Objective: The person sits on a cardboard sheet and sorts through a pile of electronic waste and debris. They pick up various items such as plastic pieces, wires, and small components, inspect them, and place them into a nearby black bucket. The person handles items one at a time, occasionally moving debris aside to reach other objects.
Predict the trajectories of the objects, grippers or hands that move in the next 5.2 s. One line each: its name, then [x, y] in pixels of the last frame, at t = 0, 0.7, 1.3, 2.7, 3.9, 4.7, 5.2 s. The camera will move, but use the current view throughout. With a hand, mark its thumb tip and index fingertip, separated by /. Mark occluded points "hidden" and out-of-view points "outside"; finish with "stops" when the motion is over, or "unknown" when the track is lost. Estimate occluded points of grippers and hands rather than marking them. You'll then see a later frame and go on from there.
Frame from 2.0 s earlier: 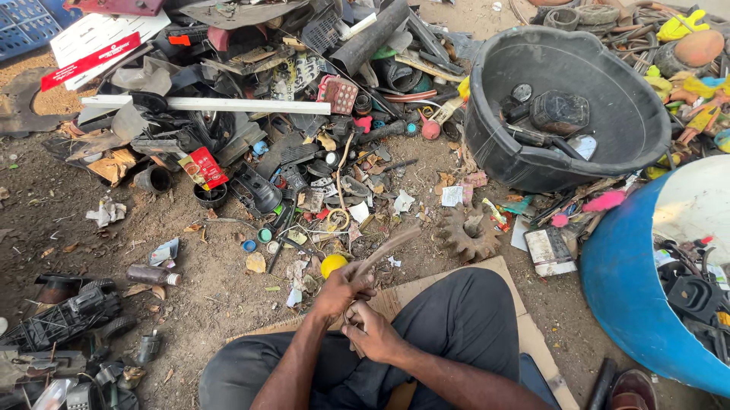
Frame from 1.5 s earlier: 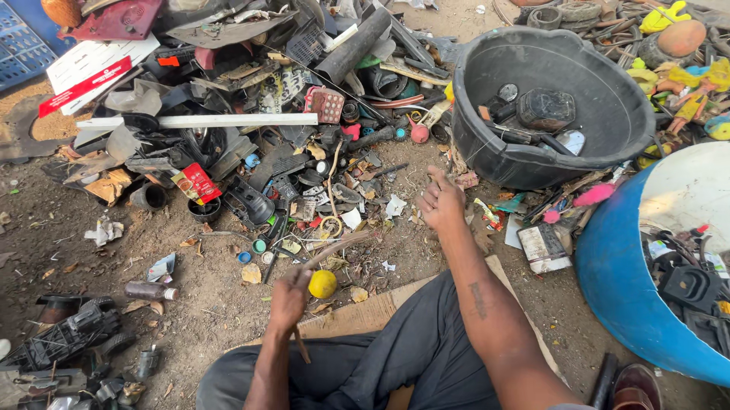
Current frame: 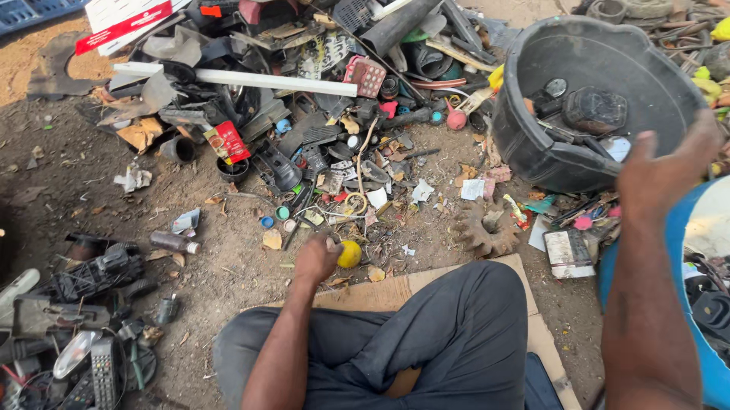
yellow ball: [348, 254] [404, 230] [587, 245] [578, 347] stops
bunch of small plastic scraps: hidden hidden hidden hidden [382, 208] [382, 215] [349, 220]
left hand: [340, 246]/[328, 231] [305, 227]/[303, 224] [313, 252]/[299, 245] [309, 242]/[311, 234] [296, 227]/[293, 219] [311, 228]/[304, 230] [351, 230]/[347, 230]
right hand: [648, 138]/[700, 112] [397, 246]/[406, 214] [432, 220]/[439, 192] [353, 244]/[344, 234] [381, 196]/[378, 192] [381, 207]/[381, 206] [358, 215]/[350, 216]

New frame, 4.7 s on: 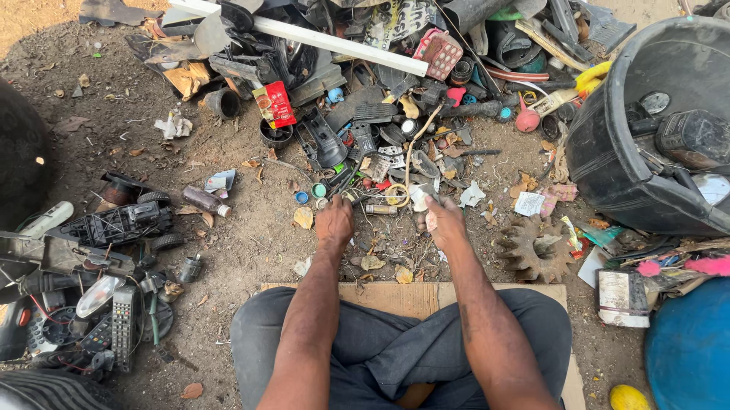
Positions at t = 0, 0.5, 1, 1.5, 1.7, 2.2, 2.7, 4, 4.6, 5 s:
blue bottle cap: [301, 197] [301, 197] hidden hidden hidden hidden [326, 207] hidden hidden hidden
bunch of small plastic scraps: [427, 210] [392, 210] [457, 205] hidden hidden hidden hidden hidden hidden hidden
short metal tube fitting: hidden hidden hidden hidden hidden [375, 240] [384, 229] [394, 222] [409, 200] [414, 208]
left hand: [349, 209]/[342, 209] [394, 222]/[389, 220] [301, 201]/[293, 178] [312, 207]/[314, 193] [324, 209]/[314, 200] [324, 201]/[312, 195] [326, 211]/[322, 208] [385, 225]/[383, 226] [331, 198]/[326, 194] [342, 203]/[341, 202]
right hand: [427, 201]/[427, 199] [403, 206]/[393, 204] [472, 197]/[464, 191] unknown

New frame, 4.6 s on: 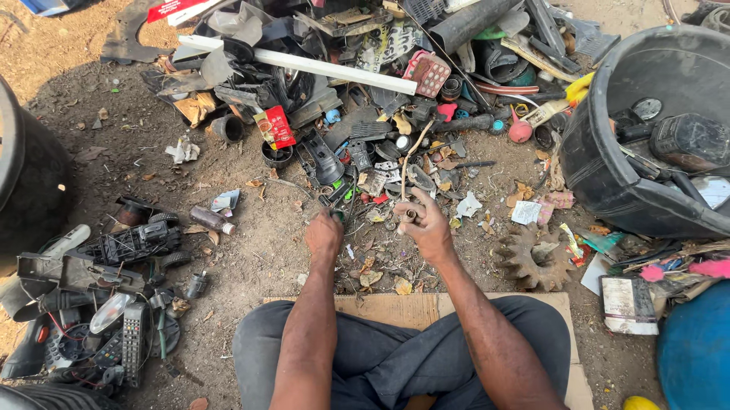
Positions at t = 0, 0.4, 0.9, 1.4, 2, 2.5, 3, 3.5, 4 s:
green bottle cap: [339, 214] [339, 214] [339, 214] [339, 214] [379, 250] [404, 272] [454, 264] hidden hidden
blue bottle cap: hidden hidden hidden hidden hidden [378, 260] [370, 245] [417, 264] [453, 266]
small pinkish metal cylinder: hidden hidden hidden hidden [163, 306] [232, 309] stops
short metal tube fitting: [408, 214] [413, 221] [430, 219] [416, 222] hidden hidden hidden hidden hidden
thin grey wire: hidden [358, 226] [346, 214] [349, 219] stops
left hand: [335, 214]/[331, 210] [345, 219]/[344, 218] [350, 240]/[349, 240] [351, 246]/[347, 252] [386, 245]/[380, 261] [373, 237]/[389, 249] [364, 226]/[380, 235] [395, 245]/[411, 245] [315, 223]/[331, 225]
right hand: [403, 224]/[414, 190] [408, 227]/[420, 196] [444, 210]/[444, 202] [405, 222]/[412, 204] [395, 257]/[391, 242] [410, 259]/[403, 247] [446, 242]/[439, 231] [424, 239]/[412, 247] [458, 257]/[460, 250]

